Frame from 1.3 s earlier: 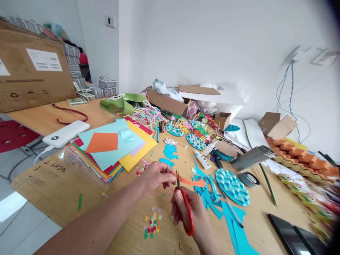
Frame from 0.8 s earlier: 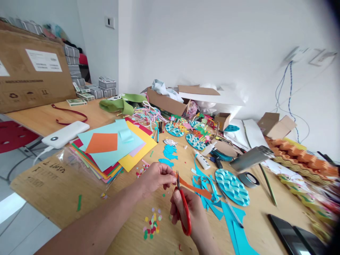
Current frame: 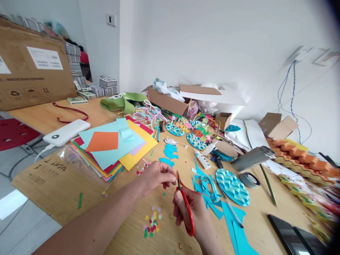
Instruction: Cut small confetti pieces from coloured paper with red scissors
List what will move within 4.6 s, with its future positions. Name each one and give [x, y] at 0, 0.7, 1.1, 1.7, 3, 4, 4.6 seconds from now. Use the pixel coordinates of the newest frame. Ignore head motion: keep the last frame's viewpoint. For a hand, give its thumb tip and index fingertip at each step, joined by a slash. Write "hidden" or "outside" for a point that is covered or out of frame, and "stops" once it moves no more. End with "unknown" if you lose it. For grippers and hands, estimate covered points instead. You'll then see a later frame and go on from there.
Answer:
orange paper strip: [189, 190] [182, 185] [179, 179] [179, 178] hidden hidden hidden

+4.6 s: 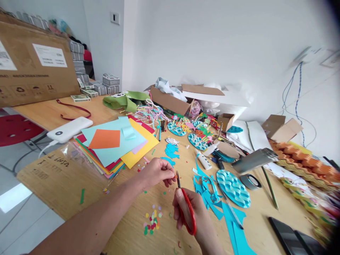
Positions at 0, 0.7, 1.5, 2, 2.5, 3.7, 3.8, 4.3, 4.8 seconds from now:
red-handled scissors: [186, 201] [188, 200] [209, 196] [199, 194] [206, 196] [214, 194] [208, 193] [194, 193] [193, 192]
orange paper strip: hidden hidden [168, 204] [187, 177] [186, 175] [176, 169] [178, 170] [187, 171] [179, 170]
left hand: [176, 175]/[174, 177] [179, 176]/[176, 178] [160, 212]/[165, 215] [181, 186]/[191, 173] [179, 175]/[186, 164] [177, 171]/[176, 165] [179, 171]/[177, 165] [186, 182]/[185, 178] [182, 179]/[178, 178]
right hand: [174, 187]/[174, 207] [176, 185]/[179, 203] [200, 181]/[197, 195] [184, 185]/[188, 184] [190, 183]/[192, 189] [199, 179]/[203, 178] [191, 180]/[197, 178] [183, 182]/[187, 184] [183, 181]/[186, 186]

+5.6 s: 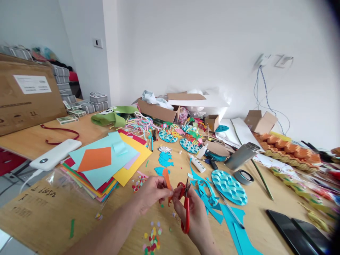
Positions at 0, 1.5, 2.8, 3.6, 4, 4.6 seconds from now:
red-handled scissors: [185, 202] [177, 209] [179, 210] stops
orange paper strip: [167, 181] [159, 175] [161, 176] stops
left hand: [175, 193]/[174, 193] [170, 179]/[166, 176] [172, 184]/[168, 178] [173, 186]/[172, 180] [173, 186]/[171, 180] [173, 187]/[170, 178]
right hand: [173, 194]/[175, 195] [163, 199]/[170, 212] [165, 196]/[169, 211] stops

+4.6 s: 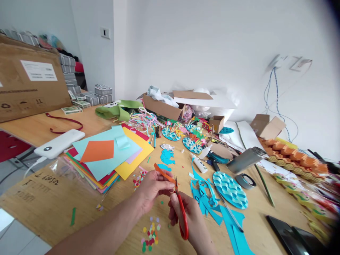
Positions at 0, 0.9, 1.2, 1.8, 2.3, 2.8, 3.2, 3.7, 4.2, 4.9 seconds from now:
orange paper strip: [164, 174] [165, 172] [166, 171] [167, 171] [167, 172] [170, 172] [170, 172] [173, 172] stops

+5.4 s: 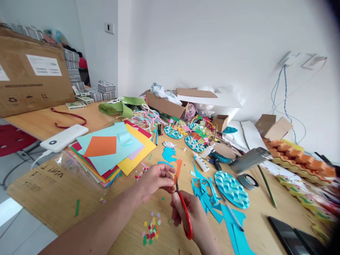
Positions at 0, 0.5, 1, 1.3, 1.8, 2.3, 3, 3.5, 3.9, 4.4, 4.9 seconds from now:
orange paper strip: [178, 170] [177, 170] [180, 171] [182, 173] [182, 174] [185, 176] [185, 179] [189, 182] [187, 181] [190, 186] [188, 184]

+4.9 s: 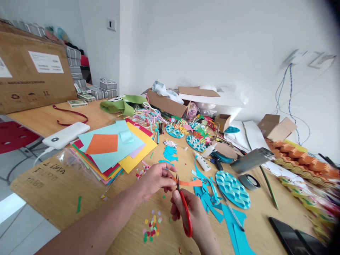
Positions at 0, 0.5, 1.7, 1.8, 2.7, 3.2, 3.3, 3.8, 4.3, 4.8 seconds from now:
orange paper strip: [190, 183] [191, 184] [192, 187] [192, 188] [193, 188] [193, 192] [193, 192] [184, 189] [181, 187] [179, 184]

